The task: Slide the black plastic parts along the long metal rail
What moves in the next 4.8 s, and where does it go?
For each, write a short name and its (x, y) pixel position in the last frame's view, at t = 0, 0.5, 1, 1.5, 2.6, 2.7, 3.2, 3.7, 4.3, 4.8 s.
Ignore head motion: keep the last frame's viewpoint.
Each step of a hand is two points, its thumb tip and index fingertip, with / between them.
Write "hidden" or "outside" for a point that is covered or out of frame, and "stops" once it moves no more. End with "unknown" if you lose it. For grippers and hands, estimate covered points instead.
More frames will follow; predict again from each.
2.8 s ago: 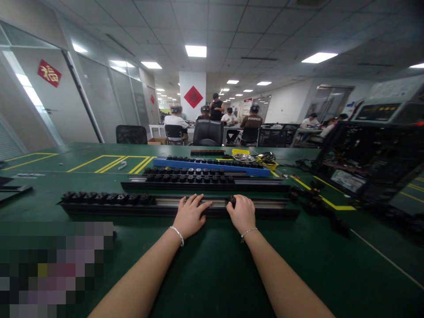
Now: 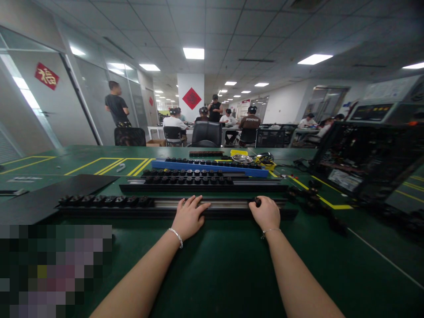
small black plastic part: (258, 202) (258, 202) (260, 202) (265, 202) (271, 203) (273, 202) (276, 203) (285, 204) (290, 204) (296, 205)
right hand: (255, 203)/(255, 200) (254, 203)/(255, 201) (255, 203)/(256, 201) (261, 203)/(261, 201) (268, 203)/(271, 197) (269, 203)/(273, 198) (273, 204)/(275, 199) (281, 203)/(285, 198) (286, 203)/(290, 199) (291, 204)/(300, 200)

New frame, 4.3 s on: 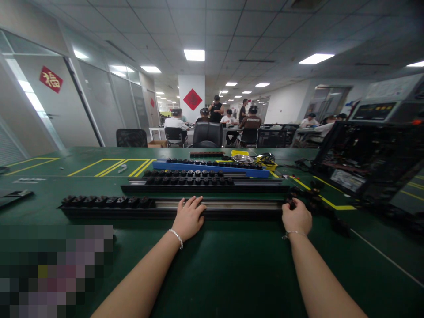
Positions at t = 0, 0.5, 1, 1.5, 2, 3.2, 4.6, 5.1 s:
small black plastic part: (291, 205) (298, 206) (317, 210) (319, 215) (322, 212) hidden hidden hidden
small black plastic part: (150, 203) (150, 203) (150, 203) (150, 203) (150, 203) (147, 202) (154, 199) (159, 199)
right hand: (287, 204)/(292, 199) (293, 205)/(302, 200) (311, 209)/(321, 206) (311, 216)/(319, 214) (316, 210)/(326, 206) (264, 204)/(259, 200) stops

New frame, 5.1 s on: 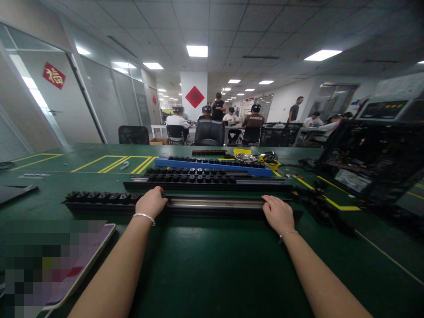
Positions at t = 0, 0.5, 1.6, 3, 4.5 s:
small black plastic part: (161, 196) (166, 196) (175, 197) (186, 199) (195, 200)
left hand: (166, 198)/(162, 193) (171, 199)/(167, 194) (178, 199)/(174, 194) (189, 201)/(185, 196) (194, 204)/(194, 196)

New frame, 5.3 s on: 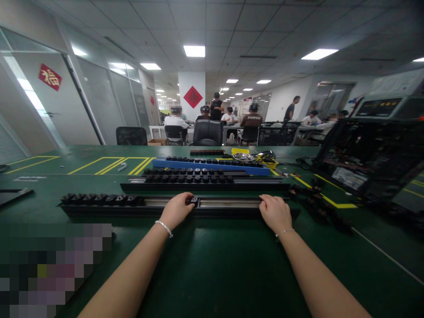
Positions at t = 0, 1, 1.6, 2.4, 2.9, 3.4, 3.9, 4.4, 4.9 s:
small black plastic part: (194, 201) (203, 202) (208, 203) (212, 201) (217, 201) (228, 201) (229, 201) (232, 200) (236, 201)
left hand: (192, 204)/(193, 197) (198, 208)/(201, 197) (199, 211)/(204, 200) (202, 214)/(209, 200) (205, 220)/(212, 203) stops
right hand: (264, 202)/(260, 197) (249, 202)/(244, 199) (220, 206)/(219, 195) (209, 204)/(211, 195) (217, 201)/(215, 196) (228, 201)/(226, 196) (229, 201)/(228, 196) (231, 201)/(230, 195) (231, 201)/(236, 201)

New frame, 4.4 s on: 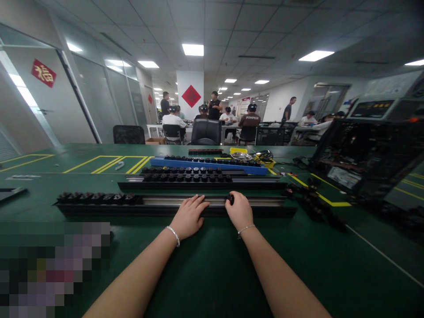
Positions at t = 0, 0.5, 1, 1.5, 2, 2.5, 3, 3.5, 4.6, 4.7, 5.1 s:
small black plastic part: (231, 199) (235, 199) (238, 200) (245, 201) (247, 201) (250, 200) (251, 201) (257, 202) (270, 200) (269, 201) (278, 202)
right hand: (229, 199)/(228, 194) (230, 199)/(234, 200) (233, 200)/(237, 200) (240, 200)/(243, 201) (242, 200)/(246, 200) (244, 199)/(248, 199) (245, 199)/(249, 198) (251, 199)/(254, 199) (263, 199)/(267, 201) (263, 199)/(267, 201) (271, 199)/(275, 201)

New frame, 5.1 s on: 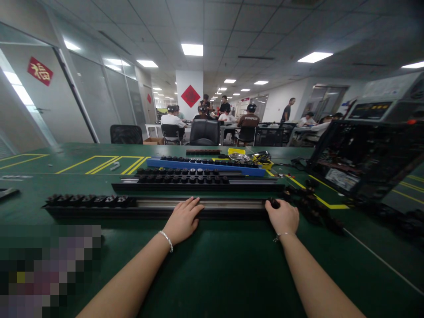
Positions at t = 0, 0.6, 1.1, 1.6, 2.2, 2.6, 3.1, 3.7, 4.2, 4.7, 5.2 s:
small black plastic part: (275, 204) (282, 204) (292, 204) (304, 207) (302, 206) (309, 205) hidden hidden hidden hidden hidden
right hand: (268, 201)/(272, 204) (275, 201)/(279, 202) (284, 201)/(287, 202) (294, 204)/(299, 206) (295, 205)/(300, 207) (304, 203)/(310, 201) (244, 203)/(240, 198) (247, 203)/(242, 198) stops

